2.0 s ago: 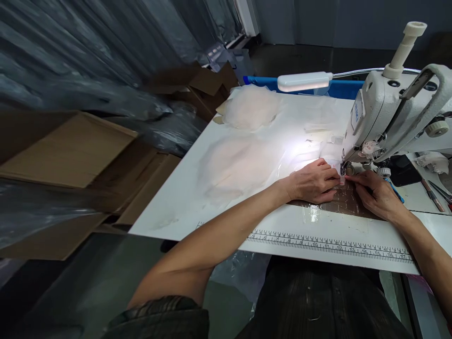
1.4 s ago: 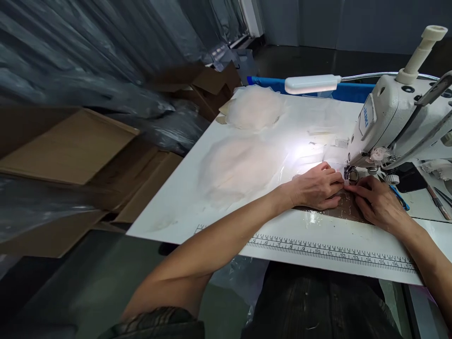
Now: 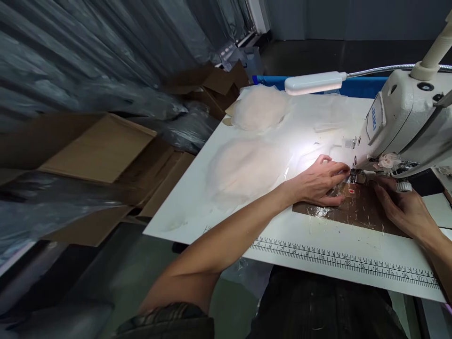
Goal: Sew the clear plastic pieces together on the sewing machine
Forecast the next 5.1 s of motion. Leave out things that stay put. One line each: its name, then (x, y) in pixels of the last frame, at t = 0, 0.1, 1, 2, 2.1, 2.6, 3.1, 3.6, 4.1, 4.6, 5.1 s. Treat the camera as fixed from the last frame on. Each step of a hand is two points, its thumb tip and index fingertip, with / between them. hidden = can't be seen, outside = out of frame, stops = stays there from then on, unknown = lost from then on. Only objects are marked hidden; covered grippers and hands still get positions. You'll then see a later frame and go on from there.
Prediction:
translucent plastic piece: (340, 175) (341, 176) (325, 182) (337, 190) (337, 191) (333, 193) (328, 191) (324, 185) (333, 197) stops
blue thread snips: hidden hidden (405, 199) (362, 180) (355, 177) (352, 178) (352, 180) (353, 182) (354, 184) (346, 181) (342, 179)
left hand: (344, 197)/(351, 177) (344, 197)/(351, 175) (338, 167)/(345, 169) (347, 179)/(347, 169) (347, 179)/(348, 169) (343, 179)/(344, 166) (337, 181)/(344, 164) (332, 174)/(332, 155) (340, 184)/(342, 164) (340, 183)/(343, 158) (341, 181)/(339, 156)
right hand: (377, 188)/(371, 186) (378, 188)/(373, 190) (414, 199)/(406, 190) (370, 186)/(369, 205) (362, 182)/(360, 194) (353, 178)/(354, 188) unknown

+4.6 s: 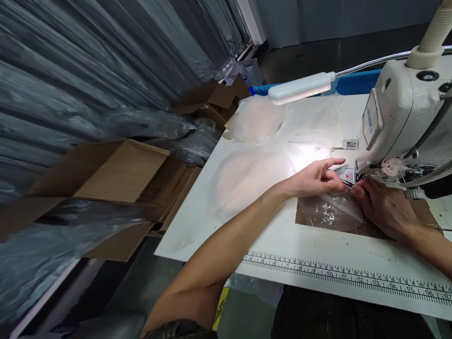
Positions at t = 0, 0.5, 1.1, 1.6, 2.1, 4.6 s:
translucent plastic piece: (338, 206) (337, 206) (336, 208) (337, 207) (330, 201) hidden
left hand: (344, 189)/(346, 160) (344, 187)/(341, 158) (346, 188)/(343, 159) (348, 189)/(345, 161) (326, 166)/(315, 172) (260, 182)/(263, 192)
right hand: (353, 186)/(355, 193) (350, 186)/(354, 194) (350, 184)/(357, 198) (347, 182)/(355, 198) (403, 202)/(403, 209) unknown

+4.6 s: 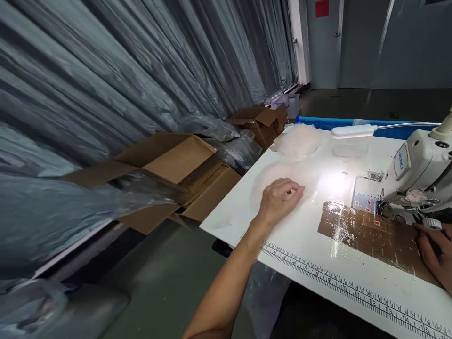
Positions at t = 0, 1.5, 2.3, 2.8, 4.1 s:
translucent plastic piece: (284, 182) (359, 233) (374, 234) (380, 238) (369, 222)
left hand: (303, 188)/(301, 197) (353, 208)/(352, 208) (369, 221)/(369, 223) (376, 225)/(369, 227) (367, 206)/(364, 210)

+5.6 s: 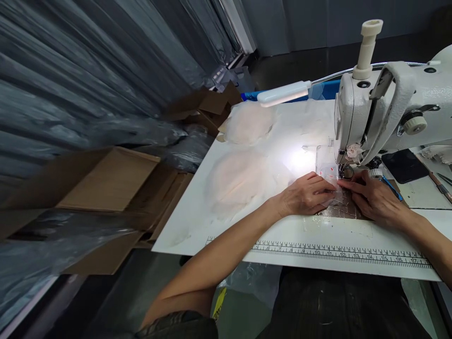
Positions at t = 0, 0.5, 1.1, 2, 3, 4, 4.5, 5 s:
translucent plastic piece: (337, 194) (334, 194) (333, 195) (331, 194) (334, 193) (332, 184) stops
left hand: (331, 198)/(332, 197) (330, 198)/(331, 198) (333, 206)/(332, 196) (333, 212)/(333, 183) (339, 198)/(331, 188) (335, 186)/(337, 174) stops
right hand: (353, 190)/(336, 182) (358, 193)/(339, 187) (352, 199)/(338, 195) (353, 199)/(339, 195) (352, 199)/(338, 196) (352, 194)/(338, 189) stops

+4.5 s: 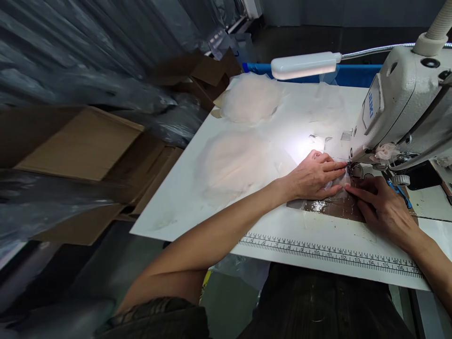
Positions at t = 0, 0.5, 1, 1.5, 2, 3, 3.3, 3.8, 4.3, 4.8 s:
translucent plastic piece: (339, 183) (340, 183) (340, 183) (341, 183) (341, 191) (341, 188) (341, 183) (337, 179) (337, 175) (335, 168)
left hand: (341, 186)/(347, 173) (342, 186)/(346, 174) (342, 186)/(347, 175) (342, 185)/(345, 174) (338, 194)/(336, 197) (337, 202)/(338, 200) (335, 204)/(337, 199) (334, 199)/(343, 189) (337, 196)/(341, 182) (340, 195)/(345, 174)
right hand: (359, 196)/(345, 188) (359, 197)/(345, 188) (360, 196)/(345, 187) (360, 196)/(346, 188) (359, 196)/(346, 185) (360, 196)/(347, 187) (361, 196)/(346, 186) (358, 191)/(347, 179) (357, 191)/(348, 180) (373, 185)/(365, 185)

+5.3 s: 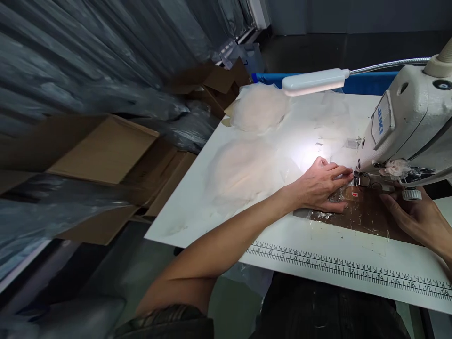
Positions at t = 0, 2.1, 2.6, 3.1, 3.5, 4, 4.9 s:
translucent plastic piece: hidden (318, 203) (353, 216) (339, 211) (364, 252) (337, 206) (347, 195)
left hand: (347, 206)/(351, 177) (325, 226)/(314, 224) (348, 201)/(344, 194) (340, 196)/(336, 185) (362, 256)/(372, 207) (322, 181)/(320, 161) (352, 205)/(350, 186)

